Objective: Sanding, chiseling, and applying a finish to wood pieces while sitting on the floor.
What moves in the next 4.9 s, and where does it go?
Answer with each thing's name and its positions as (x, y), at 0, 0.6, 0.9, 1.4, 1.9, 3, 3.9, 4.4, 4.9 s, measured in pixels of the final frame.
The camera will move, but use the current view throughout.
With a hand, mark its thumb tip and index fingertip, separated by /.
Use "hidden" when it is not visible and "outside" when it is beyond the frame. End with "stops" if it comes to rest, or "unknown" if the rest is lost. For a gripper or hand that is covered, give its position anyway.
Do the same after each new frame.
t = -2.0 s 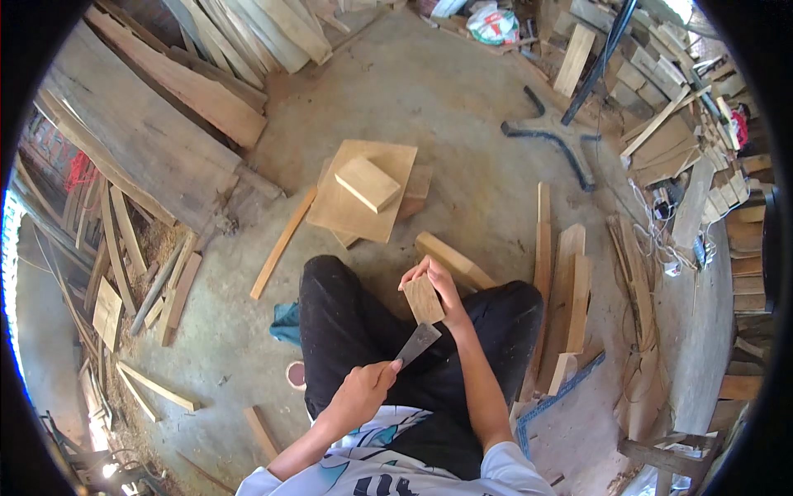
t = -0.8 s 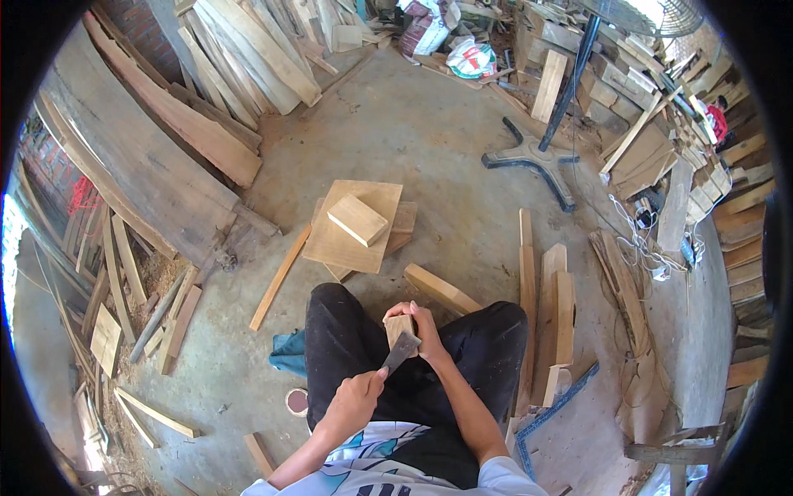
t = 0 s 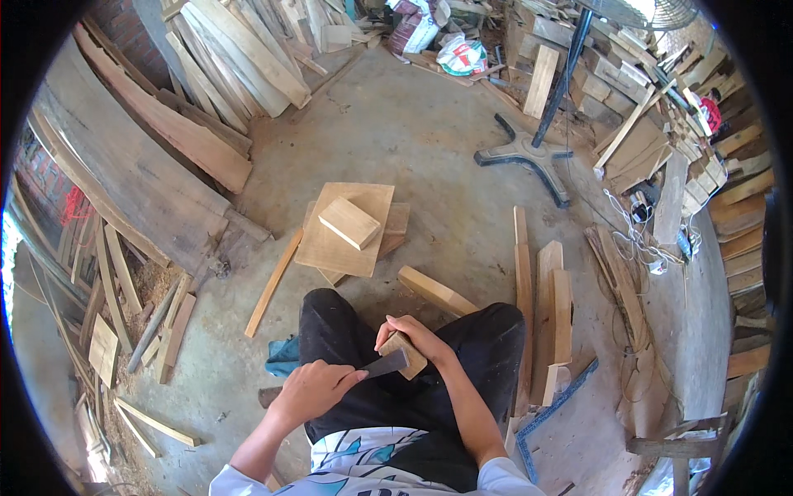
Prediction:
rectangular wooden plank: (404, 355) (402, 356) (402, 350) (382, 311) (390, 329) (410, 357) stops
wide chisel with wooden handle: (337, 379) (336, 344) (357, 353) (372, 319) (315, 362) hidden hidden hidden hidden
round sanding disc: (294, 408) (294, 408) (294, 408) (294, 408) (294, 408) (294, 408) (272, 377) (418, 390) (405, 342)
left hand: (363, 373)/(348, 383) (371, 353)/(342, 354) (393, 367)/(356, 367) (378, 322)/(372, 333) (325, 355)/(325, 367) (324, 411)/(316, 400) (275, 373)/(271, 381) (425, 403)/(437, 375) (417, 350)/(415, 329)
right hand: (389, 316)/(382, 347) (383, 321)/(380, 348) (382, 322)/(380, 347) (428, 308)/(402, 305) (422, 308)/(403, 318) (508, 384)/(508, 381) (515, 400)/(514, 399) (517, 398)/(517, 396) (502, 301)/(512, 278)

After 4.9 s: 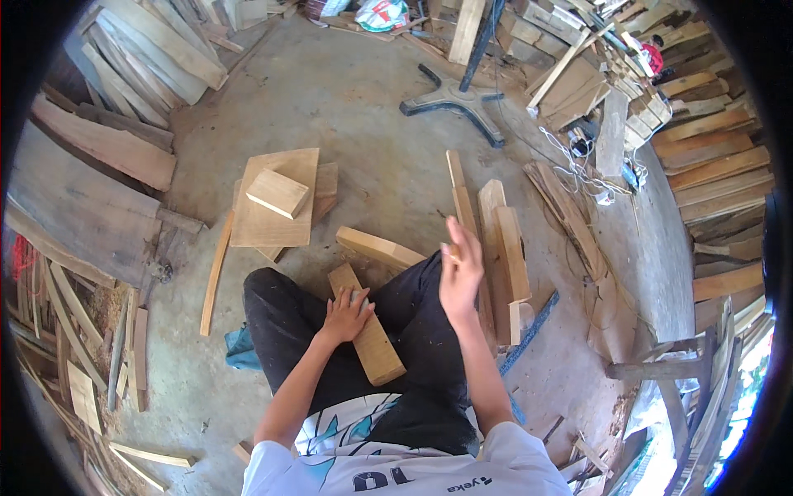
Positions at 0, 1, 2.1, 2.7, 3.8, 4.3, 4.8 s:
round sanding disc: (357, 306) (376, 327) (352, 290) (369, 328) (386, 350) stops
paintbrush with orange handle: (454, 254) (408, 256) (401, 253) (403, 257) (335, 264) (344, 270) (352, 269)
left hand: (372, 313)/(365, 291) (388, 329)/(378, 306) (366, 298)/(359, 277) (380, 331)/(374, 304) (406, 366)/(402, 331) stops
right hand: (447, 247)/(454, 221) (415, 243)/(413, 232) (413, 237)/(409, 231) (413, 238)/(407, 232) (331, 255)/(331, 253) (337, 256)/(347, 255) (340, 257)/(356, 259)

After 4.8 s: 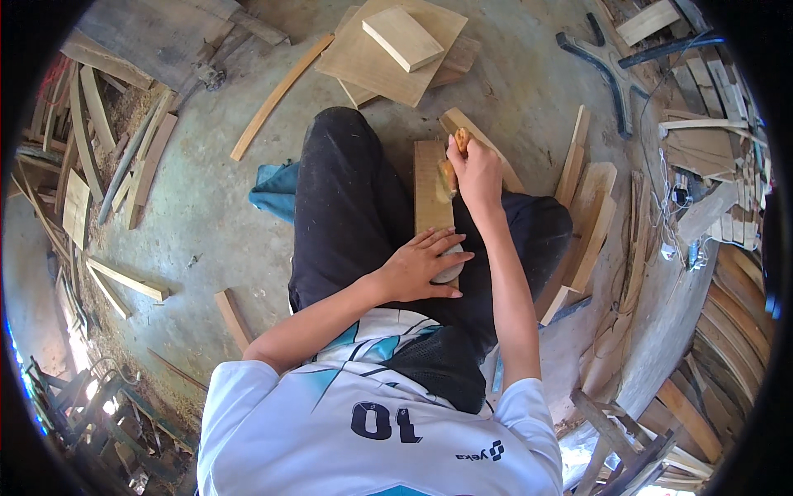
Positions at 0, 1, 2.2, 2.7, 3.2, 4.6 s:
round sanding disc: (445, 263) (444, 264) (437, 237) (430, 192) (445, 216) (438, 166)
paintbrush with orange handle: (455, 159) (430, 185) (501, 162) (496, 159) (488, 153) (497, 159)
left hand: (459, 294)/(472, 254) (456, 295)/(471, 254) (436, 256)/(452, 230) (443, 207)/(440, 178) (462, 232)/(461, 198) (459, 178)/(440, 149)
right hand: (450, 139)/(463, 151) (422, 184)/(426, 181) (494, 150)/(489, 156) (489, 149)/(485, 156) (480, 145)/(479, 152) (497, 148)/(491, 148)

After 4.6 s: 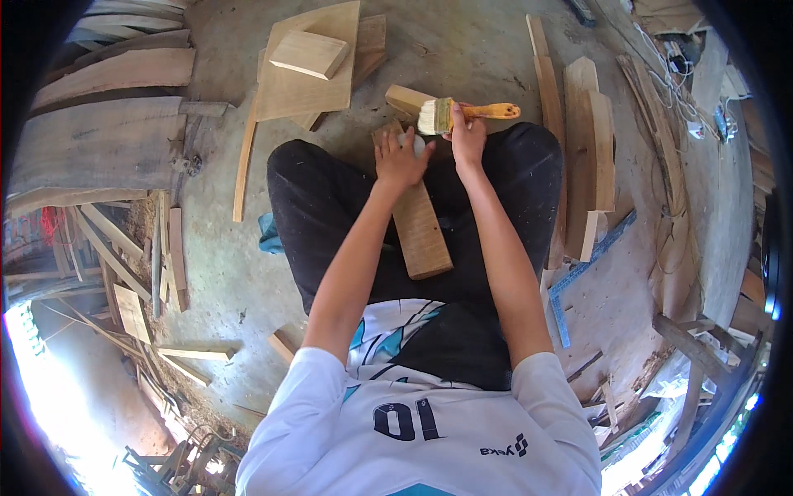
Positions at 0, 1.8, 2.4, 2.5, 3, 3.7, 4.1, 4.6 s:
round sanding disc: (411, 148) (430, 246) (434, 250) (435, 237) (423, 208) (433, 200) (416, 185) (355, 185)
paintbrush with orange handle: (461, 114) (459, 115) (451, 117) (452, 120) (463, 114) (463, 124) (434, 134) (428, 187)
left hand: (434, 149)/(409, 130) (450, 269)/(438, 221) (459, 268)/(445, 218) (457, 252)/(443, 206) (447, 224)/(431, 182) (459, 217)/(438, 176) (438, 193)/(418, 163) (320, 172)/(356, 159)
right hand: (454, 104)/(452, 106) (448, 107)/(447, 115) (437, 113)/(441, 120) (438, 113)/(443, 119) (455, 109)/(455, 111) (453, 116)/(455, 120) (422, 138)/(424, 133) (418, 200)/(431, 195)

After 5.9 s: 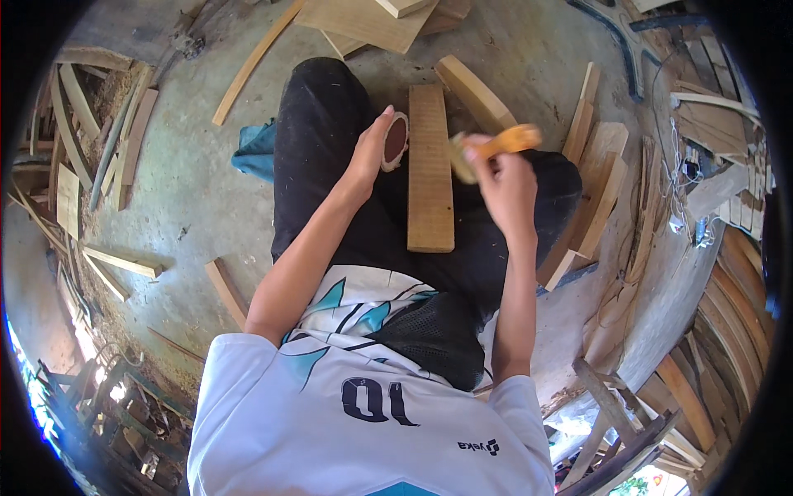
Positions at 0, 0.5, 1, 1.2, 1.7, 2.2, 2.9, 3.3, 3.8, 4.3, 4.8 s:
round sanding disc: (393, 141) (439, 225) (424, 224) (433, 170) (419, 196) (418, 113) (428, 114) (423, 205) (420, 96) (426, 204) (437, 162)
paintbrush with orange handle: (492, 148) (520, 143) (516, 141) (517, 141) (519, 141) (513, 135) (517, 140) (522, 143) (510, 138) (520, 143) (521, 147)
left hand: (390, 112)/(409, 128) (435, 235)/(462, 213) (417, 231)/(428, 211) (428, 173)/(429, 161) (425, 189)/(410, 183) (422, 104)/(402, 110) (434, 108)/(414, 113) (433, 188)/(407, 193) (422, 89)/(410, 92) (436, 193)/(411, 194) (443, 151)/(421, 152)
right hand: (470, 158)/(476, 155) (519, 133)/(509, 135) (515, 131)/(504, 134) (513, 131)/(502, 136) (515, 131)/(503, 134) (510, 125)/(499, 129) (513, 128)/(502, 132) (520, 132)/(511, 132) (507, 125)/(496, 127) (519, 131)/(510, 131) (519, 135)/(508, 137)

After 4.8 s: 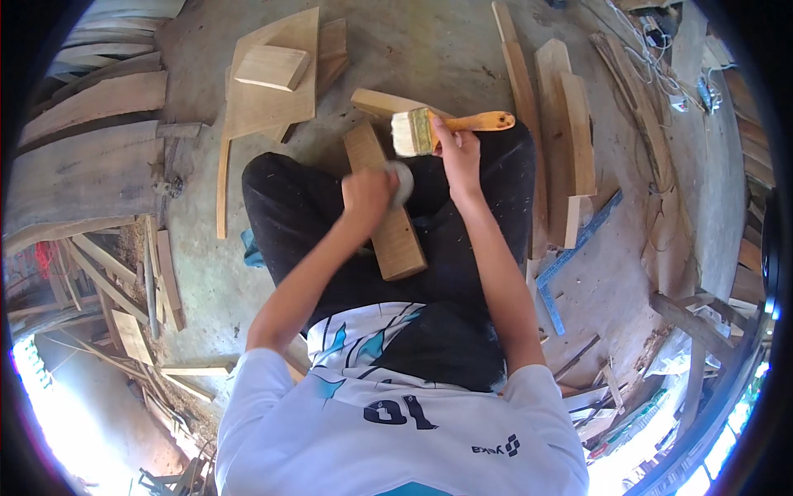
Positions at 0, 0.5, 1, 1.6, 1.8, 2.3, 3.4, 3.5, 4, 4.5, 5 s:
round sanding disc: (393, 185) (367, 150) (403, 267) (398, 216) (398, 263) (385, 177) (398, 229) (390, 176) (394, 236) (354, 129) (388, 217)
paintbrush with orange handle: (446, 128) (433, 122) (437, 124) (443, 125) (438, 125) (438, 127) (442, 124) (446, 126) (438, 124) (429, 128) (437, 126)
left hand: (391, 173)/(376, 184) (368, 140)/(357, 154) (411, 247)/(389, 261) (400, 204)/(385, 217) (402, 246)/(386, 260) (383, 168)/(368, 184) (399, 213)/(382, 228) (387, 166)/(372, 181) (395, 216)/(378, 232) (356, 126)/(345, 135) (390, 200)/(373, 212)
right hand: (434, 119)/(431, 126) (423, 115)/(421, 119) (427, 116)/(424, 119) (432, 119)/(430, 120) (428, 117)/(425, 118) (423, 121)/(423, 124) (433, 116)/(430, 119) (433, 118)/(430, 121) (426, 118)/(423, 120) (416, 122)/(415, 126) (427, 119)/(424, 122)

